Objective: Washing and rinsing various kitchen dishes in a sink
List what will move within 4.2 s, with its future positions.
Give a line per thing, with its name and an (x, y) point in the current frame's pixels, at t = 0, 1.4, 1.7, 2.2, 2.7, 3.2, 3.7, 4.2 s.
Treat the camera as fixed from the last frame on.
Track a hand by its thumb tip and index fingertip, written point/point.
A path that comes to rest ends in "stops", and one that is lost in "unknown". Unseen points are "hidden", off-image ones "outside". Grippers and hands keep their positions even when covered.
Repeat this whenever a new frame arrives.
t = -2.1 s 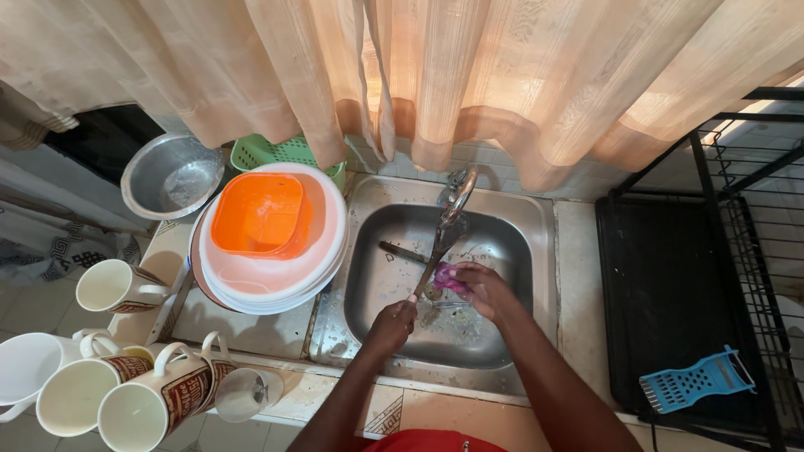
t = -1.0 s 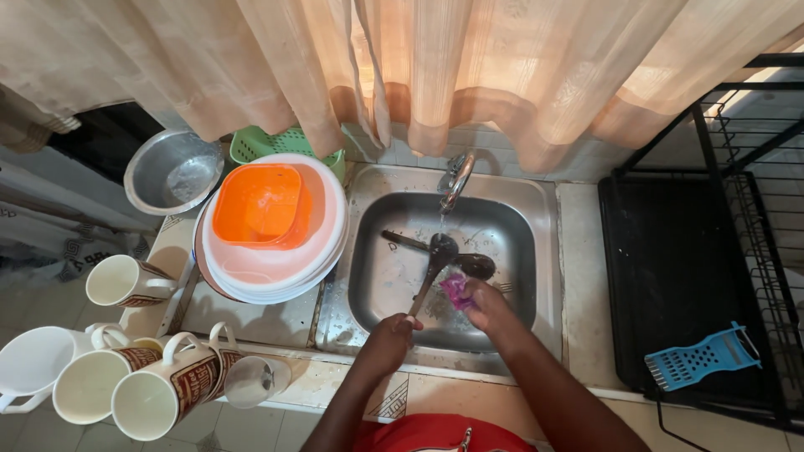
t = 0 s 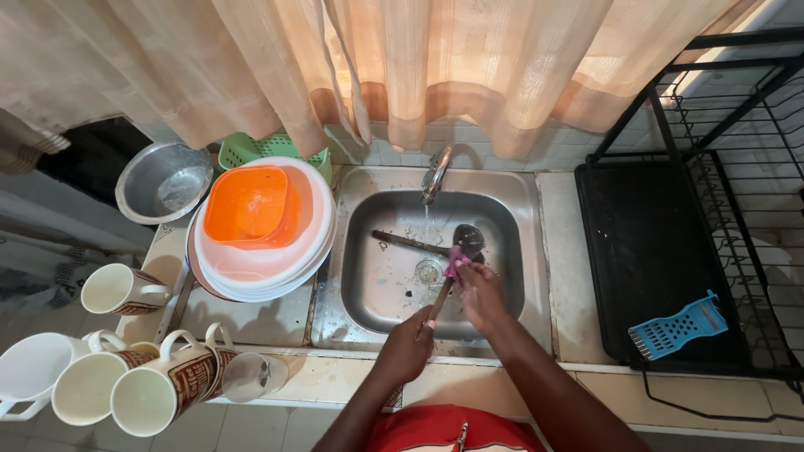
left hand: (432, 323)/(441, 312) (447, 332)/(446, 336) (448, 322)/(445, 337) (446, 327)/(449, 339) (441, 326)/(443, 345) (445, 327)/(444, 348) (439, 330)/(442, 350) (434, 322)/(439, 345)
right hand: (461, 267)/(464, 265) (463, 250)/(454, 245) (461, 243)/(450, 246) (461, 259)/(444, 257) (455, 244)/(449, 247) (461, 256)/(451, 257) (454, 266)/(437, 271) (451, 261)/(439, 261)

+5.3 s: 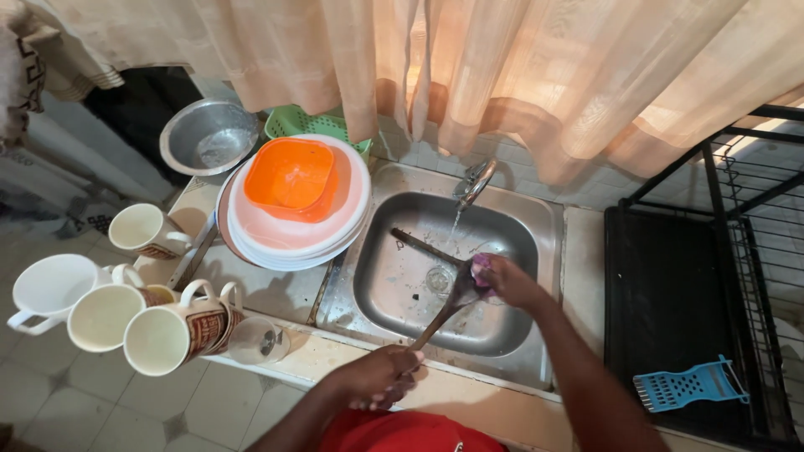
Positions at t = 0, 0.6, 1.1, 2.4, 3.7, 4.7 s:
dark wooden spoon: (440, 319) (443, 311) (407, 294) (426, 281) (439, 313) (442, 332)
purple scouring pad: (481, 267) (493, 264) (453, 245) (429, 256) (447, 291) (491, 271)
left hand: (422, 353)/(412, 378) (414, 343)/(412, 369) (399, 332)/(401, 346) (417, 322)/(423, 338) (428, 357)/(426, 364) (426, 375)/(421, 380)
right hand: (479, 268)/(474, 263) (496, 255)/(492, 249) (468, 236)/(466, 233) (444, 251)/(418, 254) (463, 281)/(438, 286) (485, 273)/(473, 271)

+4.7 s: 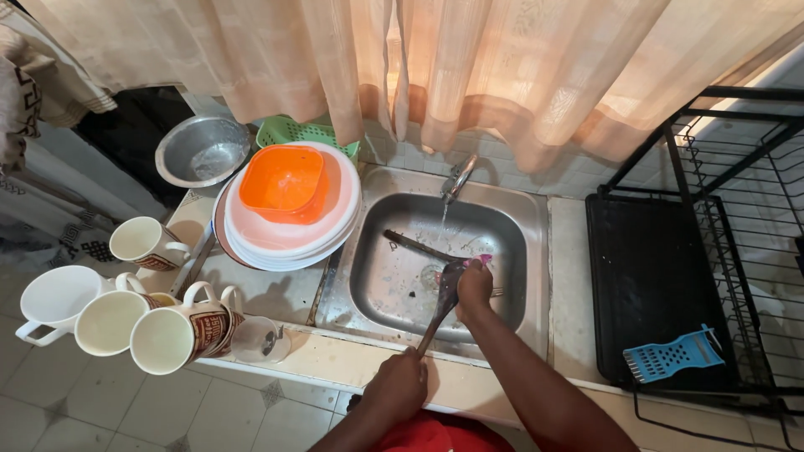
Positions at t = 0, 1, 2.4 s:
dark wooden spoon: (436, 320) (390, 302) (402, 312)
purple scouring pad: (480, 261) (447, 246) (413, 277)
left hand: (423, 362)/(419, 368) (377, 340)/(396, 345) (392, 341)/(396, 360)
right hand: (475, 264)/(463, 263) (452, 223)/(444, 236) (414, 286)/(409, 283)

